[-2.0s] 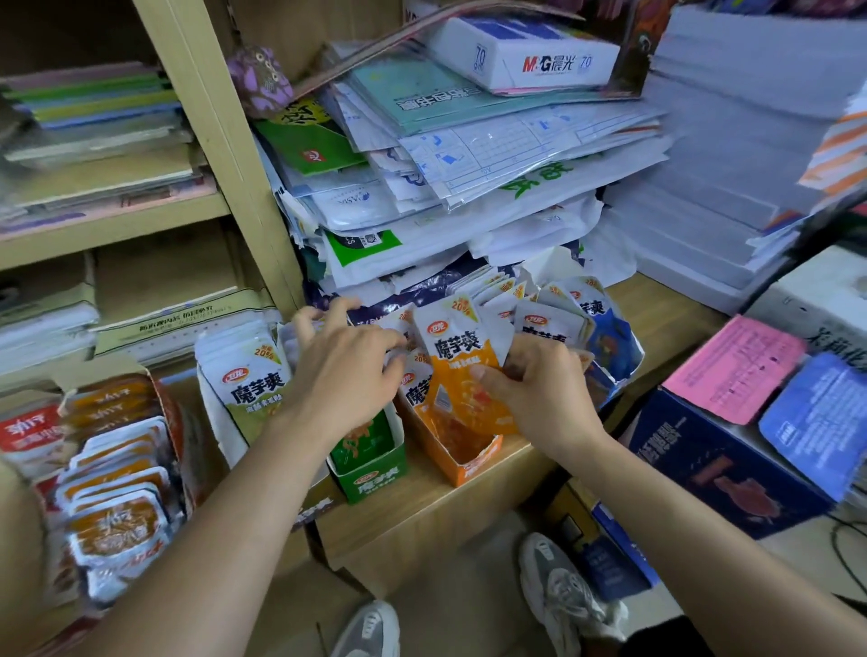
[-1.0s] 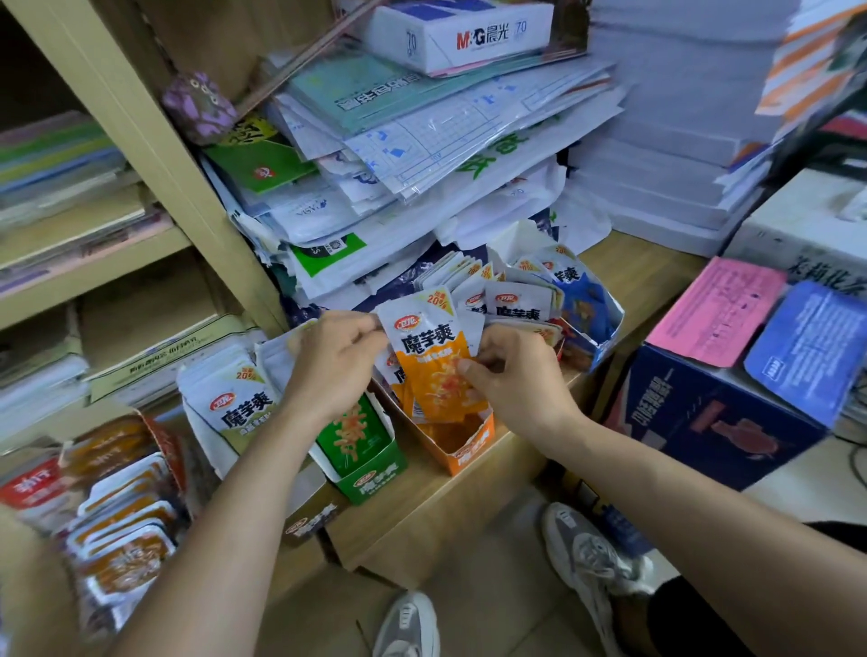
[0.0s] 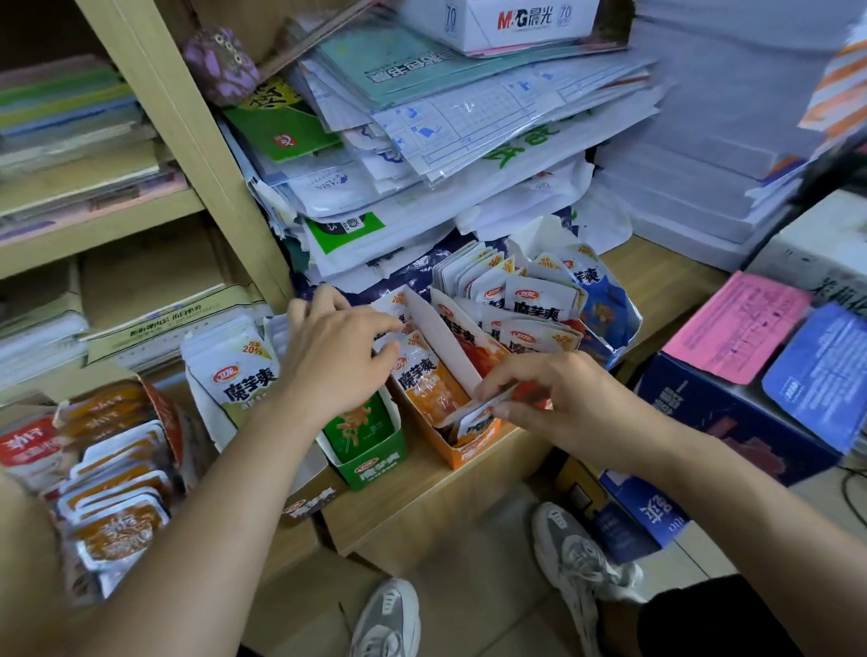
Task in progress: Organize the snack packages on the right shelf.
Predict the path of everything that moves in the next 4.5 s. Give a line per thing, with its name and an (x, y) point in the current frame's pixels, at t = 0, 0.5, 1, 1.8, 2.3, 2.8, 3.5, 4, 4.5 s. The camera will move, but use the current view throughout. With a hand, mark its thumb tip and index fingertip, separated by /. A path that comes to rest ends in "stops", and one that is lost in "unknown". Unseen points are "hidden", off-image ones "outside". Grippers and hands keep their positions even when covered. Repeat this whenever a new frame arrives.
bunch of orange snack packets: (467, 413) (481, 434) (491, 457) (486, 445) (481, 442) (495, 433) (471, 447) stops
left hand: (395, 333)/(403, 313) (417, 343)/(426, 304) (450, 386)/(435, 332) (426, 350)/(415, 335) (395, 350)/(400, 357) (464, 421)/(466, 421) (425, 355)/(414, 347) (397, 366)/(409, 367) (429, 345)/(431, 362)
right hand: (492, 407)/(479, 398) (508, 458)/(487, 439) (508, 491)/(486, 457) (501, 476)/(480, 450) (496, 482)/(474, 449) (498, 454)/(510, 421) (494, 497)/(481, 459) (492, 495)/(481, 460) (489, 490)/(476, 454)

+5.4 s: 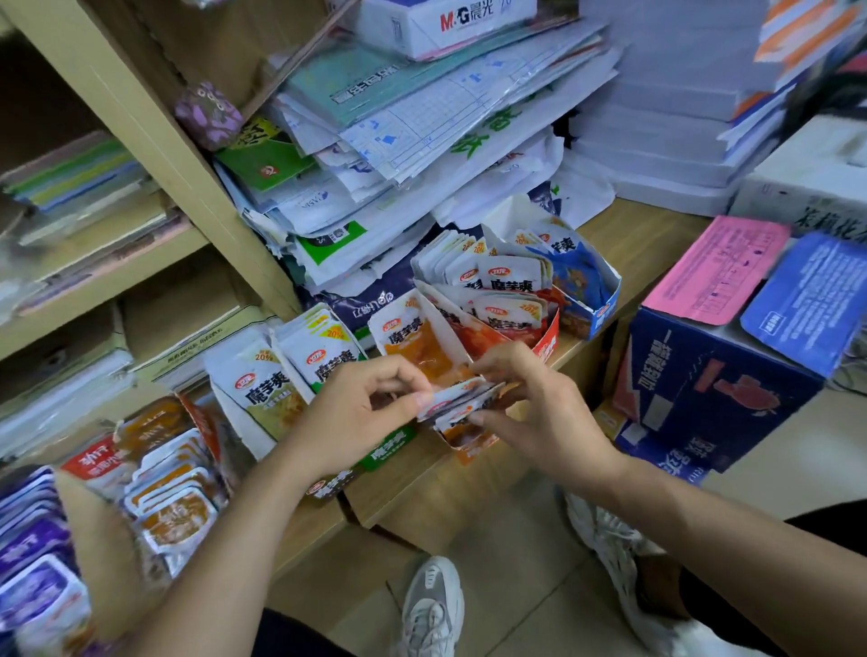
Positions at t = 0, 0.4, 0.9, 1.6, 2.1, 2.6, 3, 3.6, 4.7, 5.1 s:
orange snack display box: (428, 377) (428, 377) (428, 377) (430, 389) (421, 377) (409, 385) (404, 379) (404, 382) (403, 374) (409, 375)
bunch of orange snack packets: (458, 404) (430, 391) (415, 360) (400, 342) (389, 342) (380, 351) (369, 350) (369, 352) (362, 340) (375, 347)
left hand: (425, 399)/(430, 400) (394, 312)/(382, 297) (385, 286)/(384, 293) (404, 319)/(392, 308) (387, 301)/(377, 296) (388, 308)/(369, 298) (355, 279)/(357, 285) (355, 311)/(362, 283) (347, 310)/(343, 272) (388, 321)/(391, 296)
right hand: (471, 417)/(476, 368) (467, 405)/(460, 381) (457, 362)/(454, 337) (433, 351)/(423, 275) (416, 465)/(408, 384) (398, 437)/(412, 368) (413, 448)/(405, 376) (409, 450)/(393, 380) (408, 403)/(410, 338) (456, 377)/(470, 354)

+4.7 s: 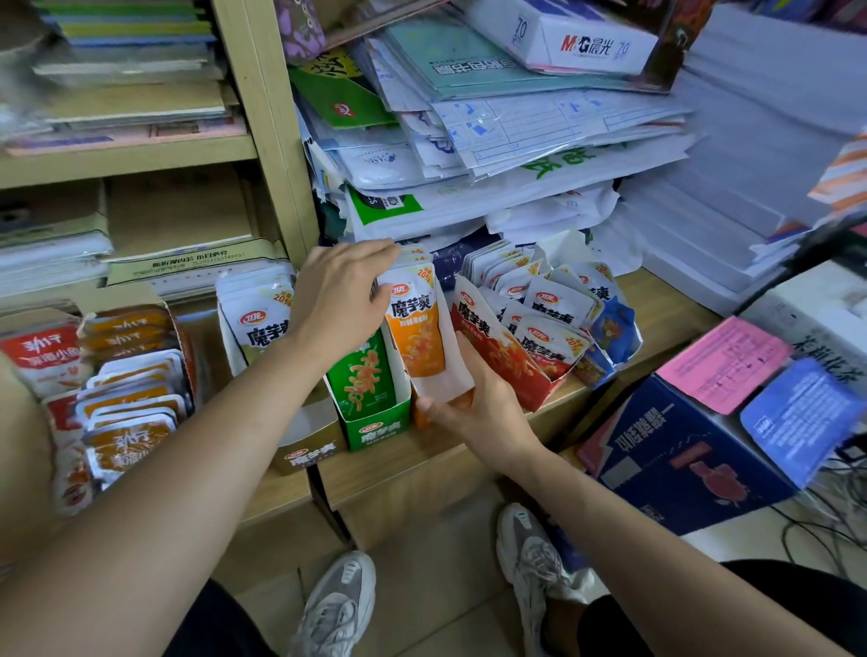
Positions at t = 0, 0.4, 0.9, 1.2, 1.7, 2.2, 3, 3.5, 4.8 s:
orange snack display box: (431, 366) (442, 369) (449, 365) stops
bunch of orange snack packets: (415, 318) (441, 330) (481, 289) stops
red snack display box: (520, 347) (520, 347) (551, 349) (549, 363) (561, 360) stops
red and white snack packet: hidden hidden hidden hidden (546, 326) (564, 304) (526, 323) (533, 304) (510, 219)
left hand: (385, 281)/(394, 241) (431, 307)/(442, 284) (548, 349)/(544, 288) (504, 341)/(507, 327) (525, 383)/(503, 350) (534, 375)/(518, 339) (519, 299)/(525, 300) (544, 278)/(526, 280) (469, 191)/(454, 171)
right hand: (422, 396)/(445, 332) (481, 386)/(497, 367) (554, 364)/(579, 316) (531, 394)/(548, 362) (575, 318)/(574, 337) (612, 290)/(602, 288) (557, 326)/(539, 320) (531, 339)/(551, 280) (627, 299)/(616, 317)

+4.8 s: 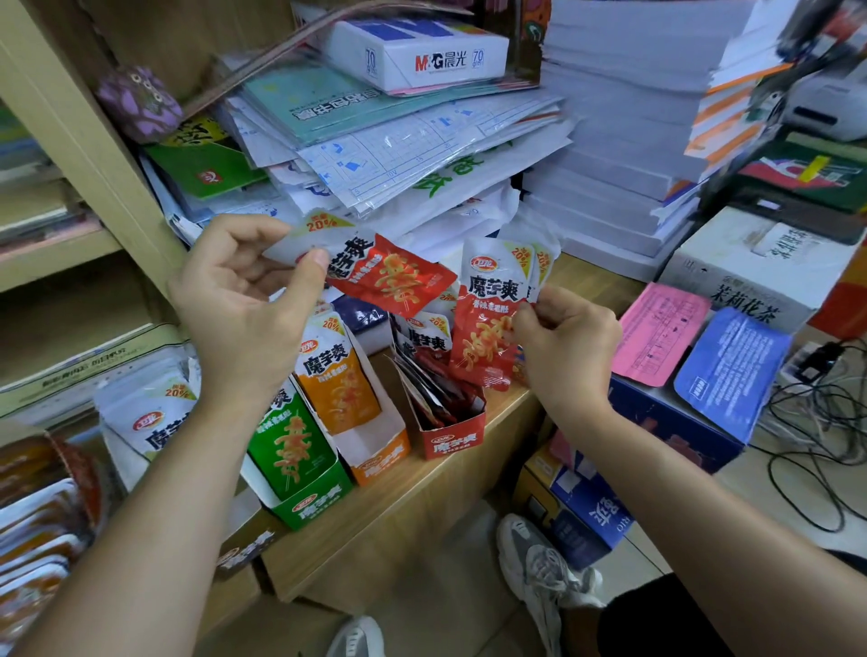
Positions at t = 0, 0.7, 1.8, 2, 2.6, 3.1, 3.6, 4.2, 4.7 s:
red and white snack packet: (368, 263) (411, 309) (411, 278) (408, 290) (419, 331) (417, 310) hidden hidden hidden
bunch of red and white snack packets: (492, 312) (511, 300) (522, 267) (504, 260) (451, 336) hidden hidden hidden hidden
red and white snack packet: (428, 341) (428, 341) (428, 341) (428, 341) (428, 341) (450, 335) (475, 328) (436, 292) (380, 270)
left hand: (318, 244)/(286, 232) (381, 265)/(376, 261) (384, 257)/(380, 256) (380, 262)/(374, 263) (417, 310)/(419, 302) (401, 294)/(411, 283) (431, 336)/(442, 317) (396, 258)/(372, 267) (346, 261)/(302, 229)
right hand: (527, 303)/(524, 323) (548, 292)/(530, 287) (544, 277)/(538, 275) (533, 272)/(521, 279) (481, 358)/(479, 351) (484, 335)/(477, 342) (507, 315)/(499, 308) (480, 342)/(476, 321) (454, 397)/(459, 361)

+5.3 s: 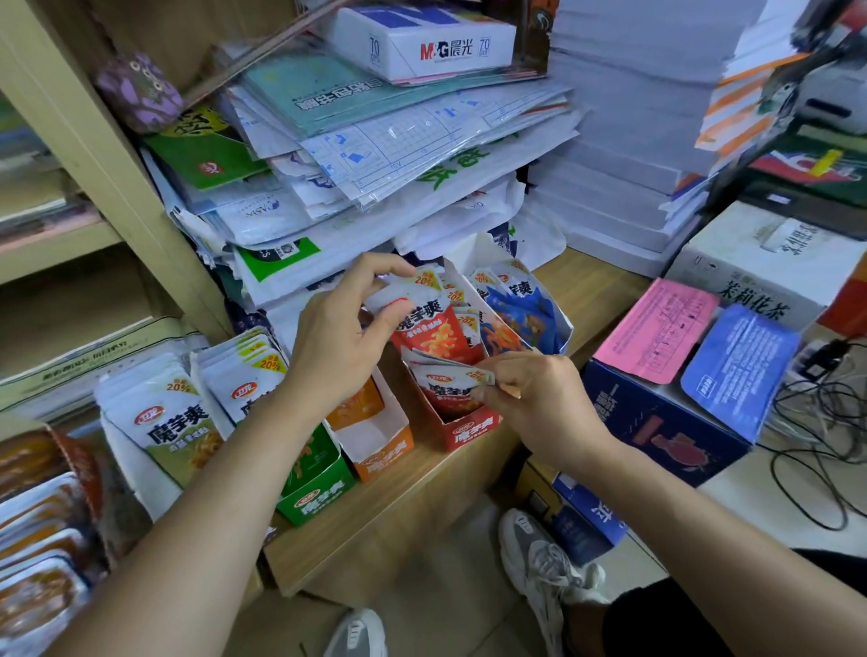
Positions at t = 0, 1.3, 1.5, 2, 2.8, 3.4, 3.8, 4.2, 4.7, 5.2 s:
red and white snack packet: (425, 322) (445, 366) (451, 362) (466, 367) (453, 362) (452, 349) hidden hidden hidden hidden
left hand: (409, 299)/(407, 270) (430, 323)/(426, 334) (439, 317)/(428, 329) (445, 358)/(454, 341) (443, 358)/(440, 336) (434, 330)/(414, 295) (429, 322)/(429, 318) (400, 307)/(407, 292) (447, 334)/(427, 265) (451, 328)/(421, 278)
right hand: (475, 387)/(468, 378) (524, 385)/(513, 383) (524, 403)/(514, 400) (522, 351)/(517, 340) (501, 384)/(491, 376) (492, 372)/(488, 344) (473, 364)/(485, 286) (454, 350)/(459, 286) (455, 375)/(479, 321) (441, 420)/(480, 349)

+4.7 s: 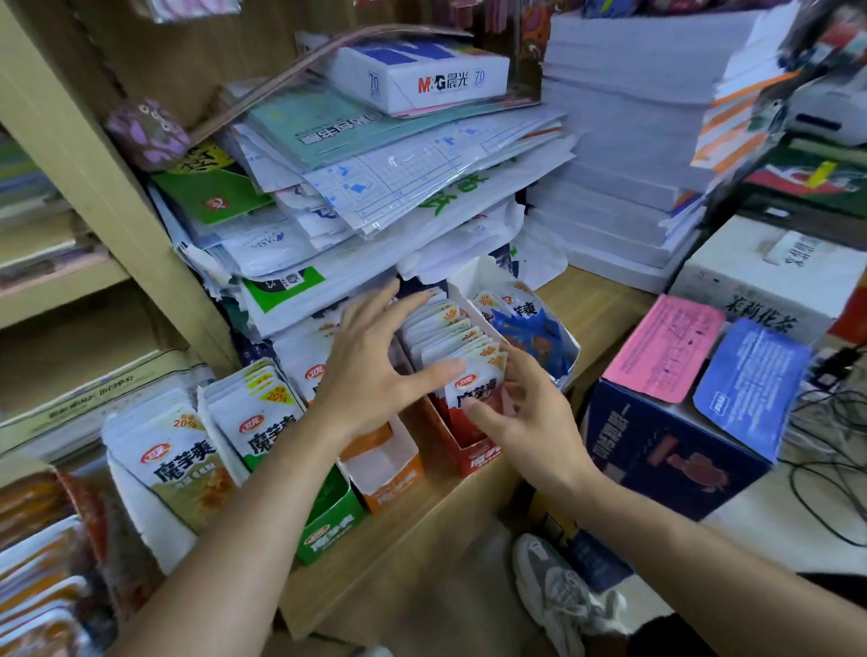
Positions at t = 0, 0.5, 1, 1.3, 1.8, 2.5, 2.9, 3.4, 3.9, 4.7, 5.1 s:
red snack display box: (461, 417) (466, 417) (461, 415) (456, 417) (461, 416) (429, 420) (427, 422) (422, 399) stops
blue snack display box: (520, 322) (520, 322) (520, 322) (520, 322) (520, 322) (520, 322) (520, 322) (520, 322) (560, 375) (582, 364) (548, 355)
left hand: (456, 362)/(433, 292) (459, 354)/(427, 305) (460, 365)/(459, 321) (496, 398)/(492, 341) (447, 364)/(447, 322) (401, 393)/(406, 351) (388, 384)/(393, 346) (473, 427)/(479, 395) (489, 484)/(471, 413) (540, 413)/(531, 402) (522, 430)/(517, 400)
right hand: (464, 402)/(486, 346) (452, 449)/(488, 374) (455, 449)/(494, 387) (458, 446)/(490, 397) (457, 442)/(493, 377) (447, 412)/(434, 372) (448, 395)/(428, 377) (576, 373)/(593, 329) (525, 424)/(554, 356) (570, 401)/(554, 379) (566, 396)/(556, 394)

